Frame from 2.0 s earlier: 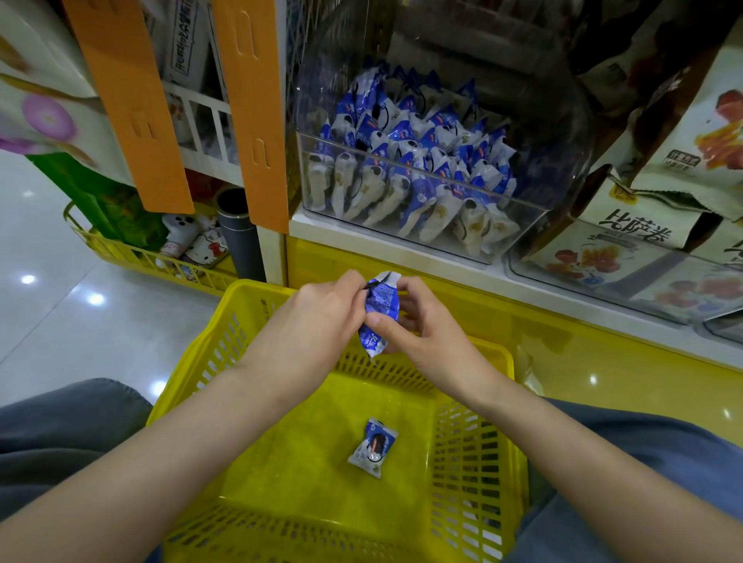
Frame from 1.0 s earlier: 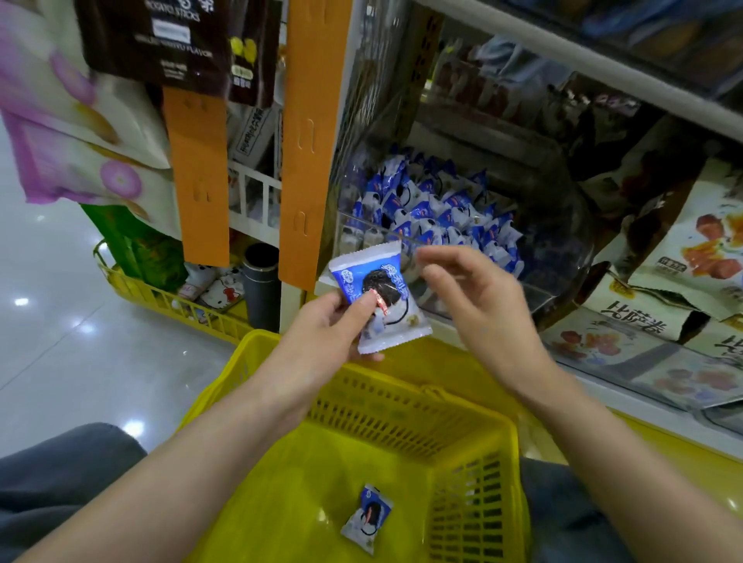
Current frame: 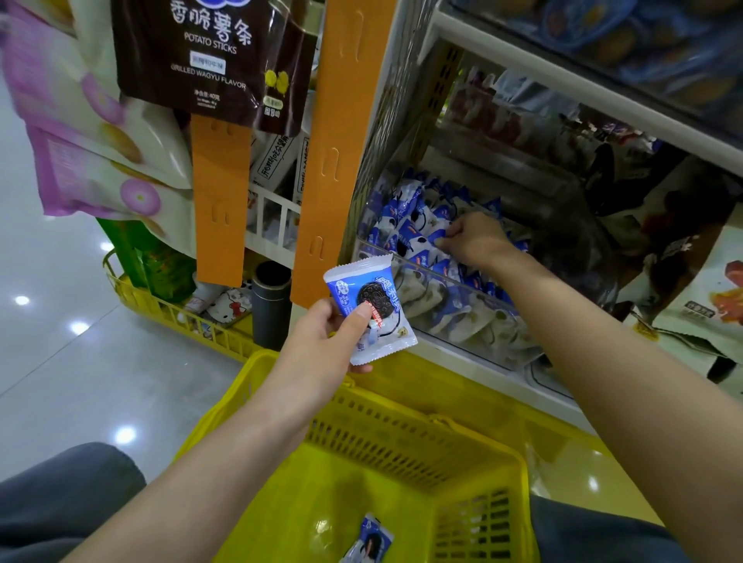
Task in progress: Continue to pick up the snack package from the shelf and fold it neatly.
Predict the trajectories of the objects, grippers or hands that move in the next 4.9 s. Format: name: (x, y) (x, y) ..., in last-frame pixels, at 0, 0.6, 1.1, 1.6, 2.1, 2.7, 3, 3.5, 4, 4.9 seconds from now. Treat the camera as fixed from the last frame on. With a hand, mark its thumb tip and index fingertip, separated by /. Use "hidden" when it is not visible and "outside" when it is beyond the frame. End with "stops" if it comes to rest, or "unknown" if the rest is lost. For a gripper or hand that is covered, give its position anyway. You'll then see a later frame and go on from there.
blue and white cookie packet: (371, 309) (371, 310) (348, 297) (421, 313) (446, 224) (425, 236) hidden hidden hidden hidden
blue and white cookie packet: hidden (449, 216) (385, 326) (395, 345) (364, 313) (369, 313) (378, 328) (402, 382) (395, 416) (400, 394)
left hand: (364, 299)/(371, 295) (365, 301)/(365, 296) (379, 291)/(401, 302) (426, 333)/(436, 311) (384, 301)/(379, 281) (388, 300)/(378, 279) (393, 314)/(386, 293) (417, 382)/(410, 350) (402, 364)/(400, 386) (401, 359)/(403, 374)
right hand: (431, 236)/(443, 250) (449, 213)/(460, 210) (393, 322)/(399, 301) (417, 314)/(404, 317) (445, 228)/(463, 218) (407, 229)/(432, 248) (445, 211)/(441, 210) (412, 358)/(417, 380) (407, 377)/(410, 386) (400, 389)/(405, 361)

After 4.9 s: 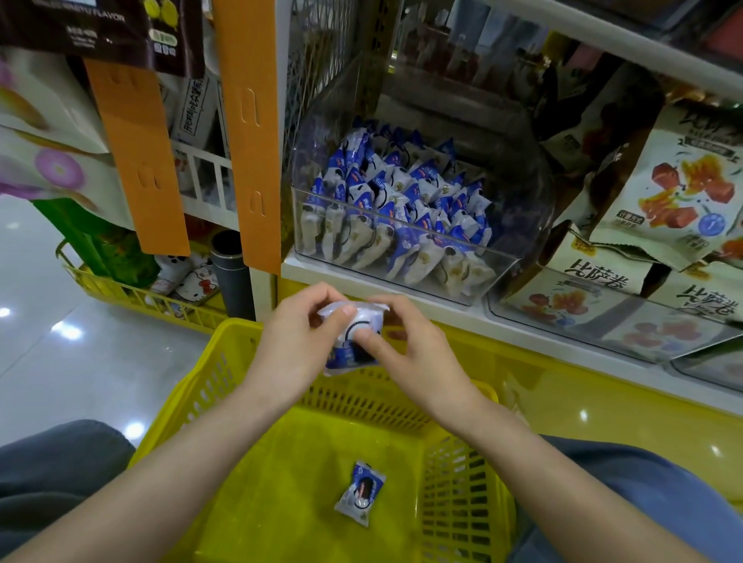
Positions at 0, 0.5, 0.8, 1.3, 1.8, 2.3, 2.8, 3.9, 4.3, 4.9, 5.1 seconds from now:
blue and white cookie packet: (352, 337) (358, 351) (364, 315) (357, 306) (375, 314) (361, 330) (350, 346) (370, 344) (361, 312) (355, 269) (362, 274)
left hand: (351, 303)/(352, 316) (360, 305)/(355, 317) (329, 290)/(348, 314) (350, 303)/(364, 293) (368, 320)/(366, 299) (345, 309)/(349, 291) (344, 294)/(334, 309) (368, 319)/(377, 314) (374, 305)/(367, 295) (357, 264)/(364, 258) (365, 268)/(371, 266)
right hand: (351, 331)/(356, 305) (367, 314)/(368, 323) (380, 305)/(380, 305) (365, 313)/(370, 290) (366, 313)/(361, 319) (345, 337)/(355, 308) (336, 356)/(342, 319) (386, 306)/(383, 313) (375, 315)/(374, 306) (429, 177)/(428, 163) (417, 199)/(423, 199)

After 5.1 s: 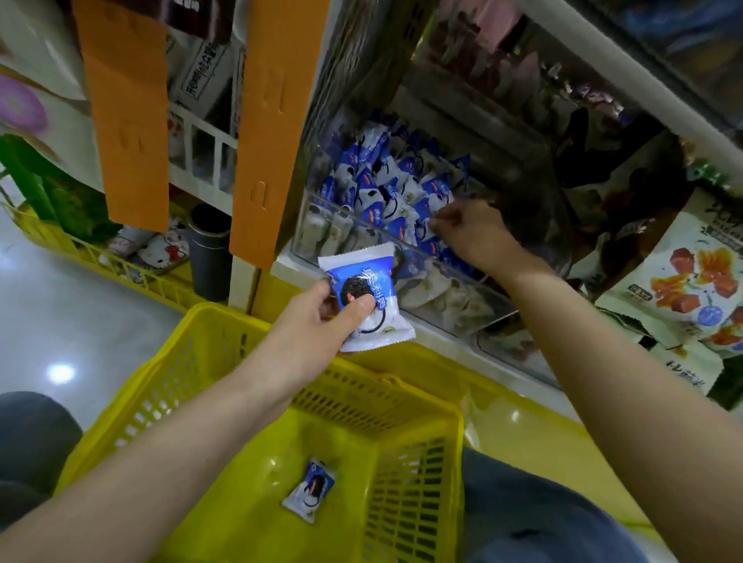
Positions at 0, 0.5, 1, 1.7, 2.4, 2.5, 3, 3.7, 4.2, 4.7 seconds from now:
blue and white cookie packet: (366, 297) (380, 310) (375, 324) (401, 341) (473, 176) (455, 179) (416, 201) hidden hidden hidden
blue and white cookie packet: hidden hidden (475, 193) (390, 385) (386, 352) (383, 351) (391, 351) (381, 357) (368, 399) (346, 427)
left hand: (371, 293)/(376, 289) (386, 306)/(388, 300) (377, 317)/(377, 319) (427, 370)/(436, 354) (412, 332)/(420, 329) (411, 331)/(418, 324) (414, 331)/(411, 321) (402, 329)/(396, 325) (383, 392)/(380, 370) (361, 389)/(361, 389)
right hand: (429, 217)/(432, 216) (419, 221)/(427, 212) (471, 190)/(479, 184) (431, 372)/(432, 346) (473, 188)/(487, 183) (451, 185)/(468, 183) (401, 191)/(408, 215) (442, 173)/(433, 180) (381, 370)/(373, 372) (366, 385)/(362, 397)

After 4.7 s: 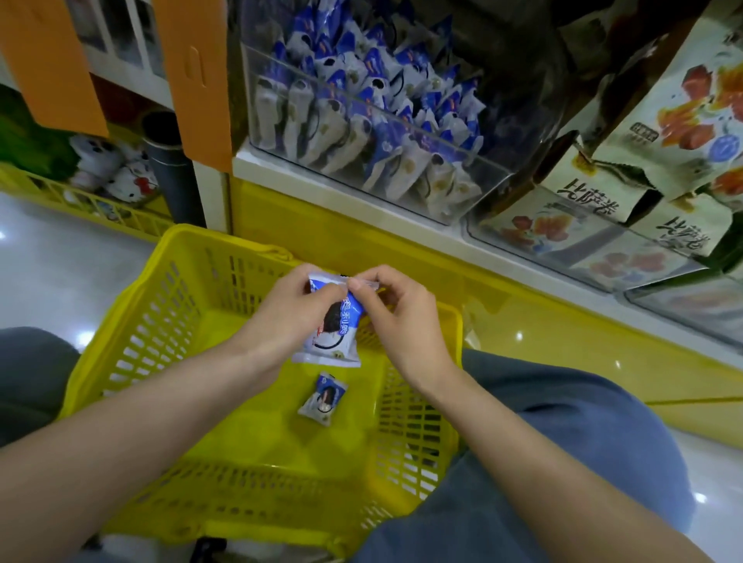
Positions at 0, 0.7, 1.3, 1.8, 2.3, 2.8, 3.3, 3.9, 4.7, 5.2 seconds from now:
blue and white cookie packet: (333, 319) (346, 297) (332, 362) (351, 324) (346, 317) (357, 328) (354, 331) (342, 342) (343, 292) (346, 217)
left hand: (345, 283)/(346, 283) (324, 277)/(322, 283) (339, 316)/(331, 335) (319, 280)/(341, 327) (343, 322)/(344, 296) (355, 328)/(353, 302) (339, 320)/(347, 302) (337, 310)/(340, 304) (327, 258)/(345, 261) (347, 215)/(354, 206)
right hand: (349, 277)/(345, 289) (355, 326)/(355, 319) (342, 332)/(347, 335) (357, 313)/(359, 314) (364, 307)/(357, 305) (359, 308)/(349, 319) (349, 317)/(359, 312) (325, 342)/(350, 318) (357, 294)/(342, 277) (384, 234)/(380, 186)

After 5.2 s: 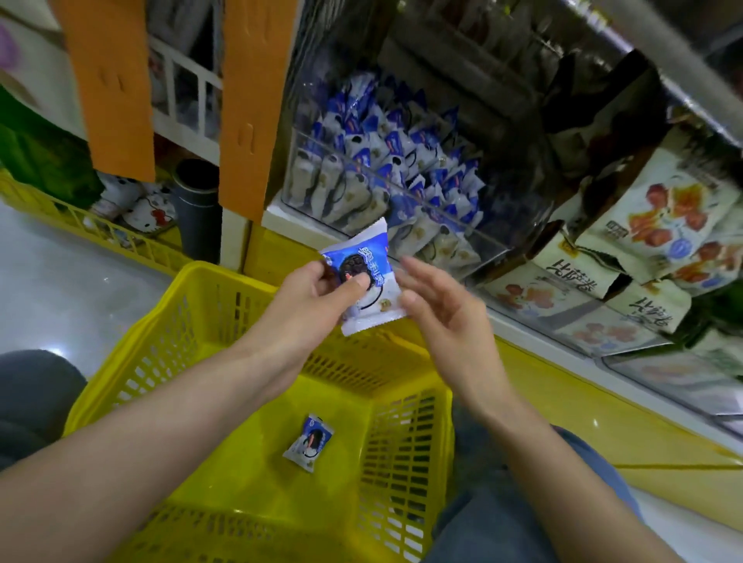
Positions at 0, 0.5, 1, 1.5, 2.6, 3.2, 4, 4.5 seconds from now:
blue and white cookie packet: (365, 276) (362, 247) (364, 253) (365, 265) (453, 189) (427, 181) hidden hidden
blue and white cookie packet: hidden hidden hidden (438, 159) (363, 272) (358, 278) (349, 346) (321, 396)
left hand: (366, 275)/(372, 267) (364, 241)/(364, 238) (370, 245)/(368, 237) (363, 252)/(357, 238) (386, 256)/(396, 263) (376, 267)/(370, 263) (363, 349)/(364, 322) (325, 343)/(320, 364)
right hand: (398, 295)/(397, 253) (435, 169)/(441, 160) (424, 177)/(437, 187) (439, 154)/(466, 127) (458, 185)/(456, 172) (416, 166)/(425, 163) (380, 316)/(377, 306) (333, 364)/(330, 373)

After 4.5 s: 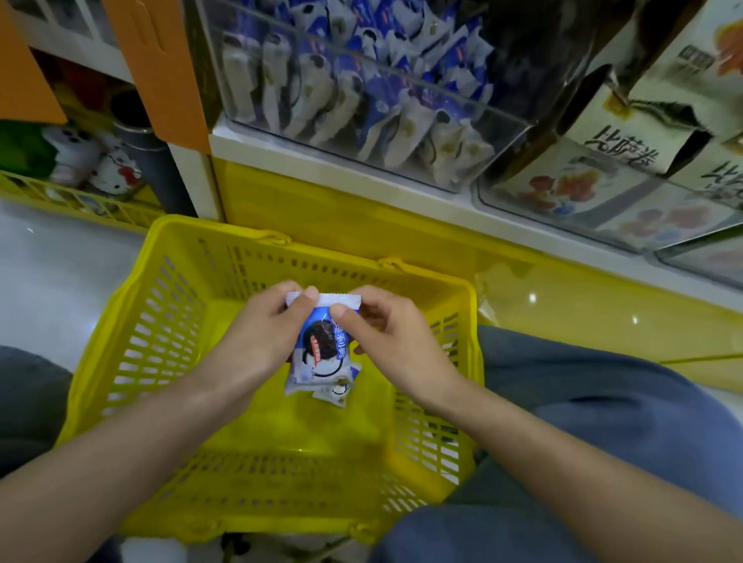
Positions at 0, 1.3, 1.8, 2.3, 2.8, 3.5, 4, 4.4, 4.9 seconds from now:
blue and white cookie packet: (322, 342) (334, 334) (356, 283) (337, 265) (354, 285) (352, 301) (352, 304) (367, 274) (346, 157)
left hand: (317, 285)/(316, 308) (332, 286)/(328, 307) (306, 255)/(319, 284) (317, 259)/(324, 237) (340, 290)/(350, 254) (351, 280)/(360, 277) (332, 268)/(353, 290) (372, 276)/(373, 258) (349, 156)/(344, 125)
right hand: (330, 306)/(327, 317) (330, 296)/(333, 299) (376, 259)/(376, 263) (357, 272)/(359, 257) (351, 282)/(353, 272) (321, 315)/(361, 264) (339, 279)/(341, 269) (377, 245)/(375, 237) (437, 67)/(440, 6)

